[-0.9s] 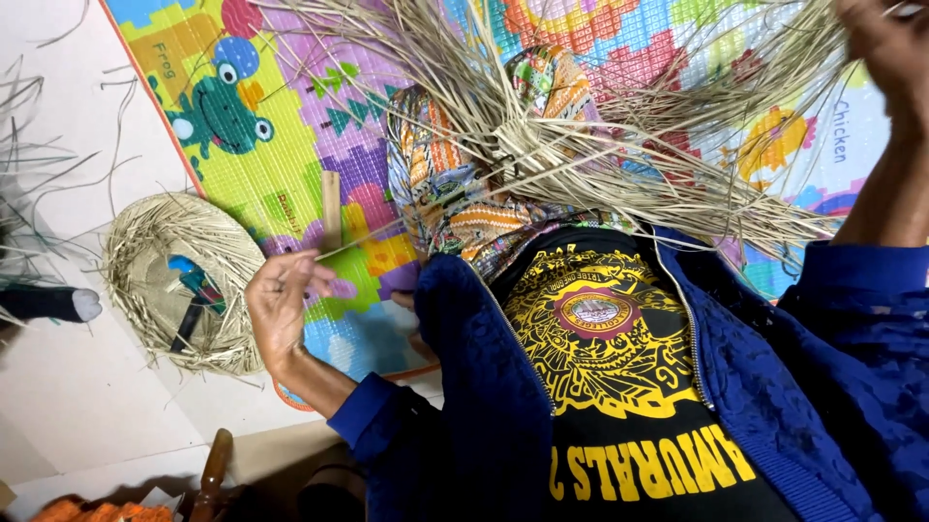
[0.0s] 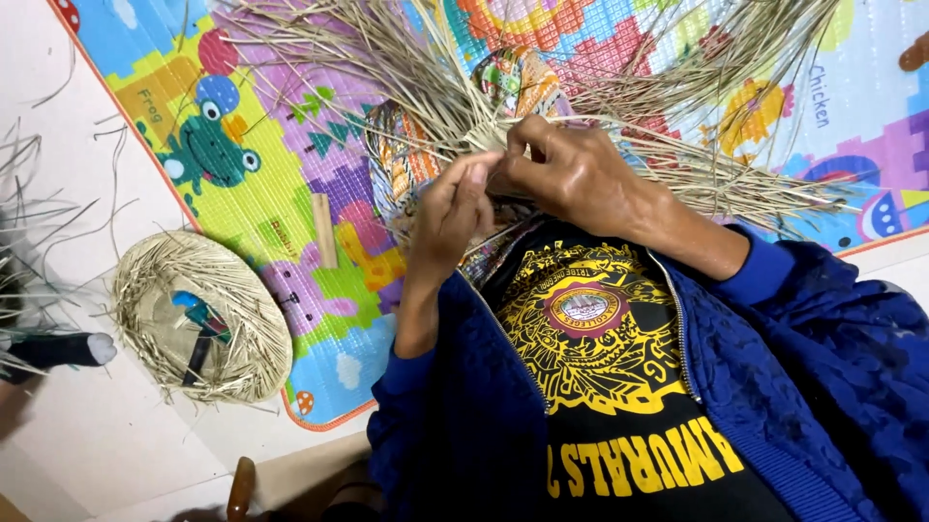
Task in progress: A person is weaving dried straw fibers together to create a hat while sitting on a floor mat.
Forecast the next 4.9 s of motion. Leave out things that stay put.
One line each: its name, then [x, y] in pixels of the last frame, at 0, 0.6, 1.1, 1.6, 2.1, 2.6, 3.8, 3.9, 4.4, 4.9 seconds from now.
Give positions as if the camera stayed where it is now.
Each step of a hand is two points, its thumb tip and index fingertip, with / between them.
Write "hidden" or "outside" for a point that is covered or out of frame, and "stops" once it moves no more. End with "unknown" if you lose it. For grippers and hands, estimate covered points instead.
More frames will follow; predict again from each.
partly woven straw bundle with long loose fibers: [491, 133] [491, 133] [491, 133] [491, 133] [486, 145] [481, 152] [478, 166] stops
single thin straw strand: [496, 160] [527, 262] [616, 159] [513, 134] [478, 132] [476, 141] hidden hidden hidden hidden
left hand: [476, 170]/[503, 165] [520, 252]/[525, 254] [477, 240]/[478, 243] [446, 184]/[447, 184] [468, 136]/[463, 141] [464, 138]/[454, 142] [457, 165]/[453, 160] [457, 167]/[453, 163] [465, 176]/[465, 175] [468, 179]/[474, 175]
right hand: [507, 168]/[508, 164] [543, 256]/[533, 264] [739, 114]/[726, 116] [592, 84]/[589, 43] [494, 129]/[498, 131] [493, 140]/[498, 145] [474, 146]/[482, 147] [474, 146]/[482, 149] [476, 148]/[485, 155] [470, 166]/[473, 160]

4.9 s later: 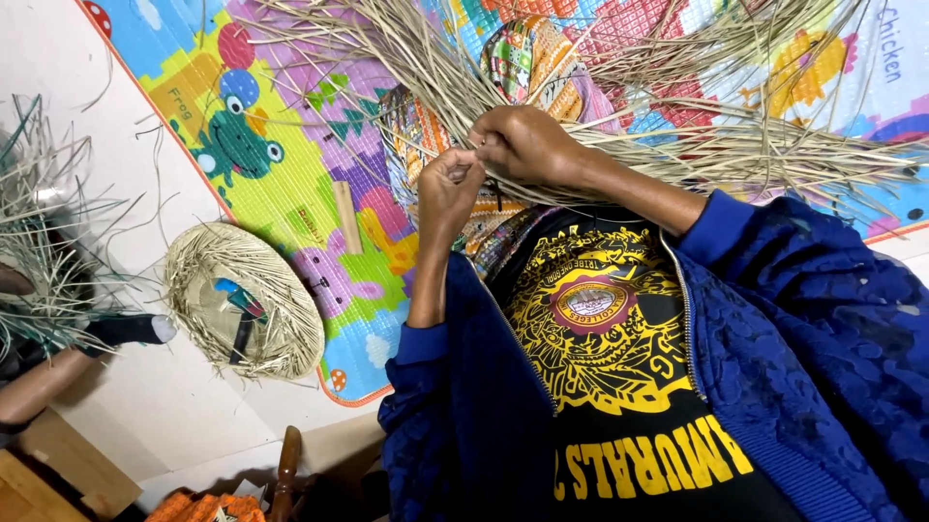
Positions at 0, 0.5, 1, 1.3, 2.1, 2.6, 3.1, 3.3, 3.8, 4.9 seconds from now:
partly woven straw bundle with long loose fibers: [493, 151] [497, 150] [498, 146] [500, 133] [524, 116] [543, 94] [541, 89] [537, 90] [522, 106] [518, 159]
left hand: [481, 168]/[488, 163] [481, 163]/[486, 162] [480, 160]/[483, 160] [484, 133]/[486, 132] [499, 104]/[496, 99] [524, 70]/[522, 75] [521, 66]/[517, 72] [512, 71]/[513, 73] [501, 90]/[497, 89] [498, 159]/[500, 157]
right hand: [484, 153]/[487, 146] [503, 177]/[507, 173] [511, 167]/[512, 163] [500, 151]/[495, 101] [480, 201]/[475, 181] [424, 201]/[420, 188] [447, 232]/[417, 216] [464, 301]/[449, 268] [496, 226]/[495, 217] [526, 160]/[537, 146]

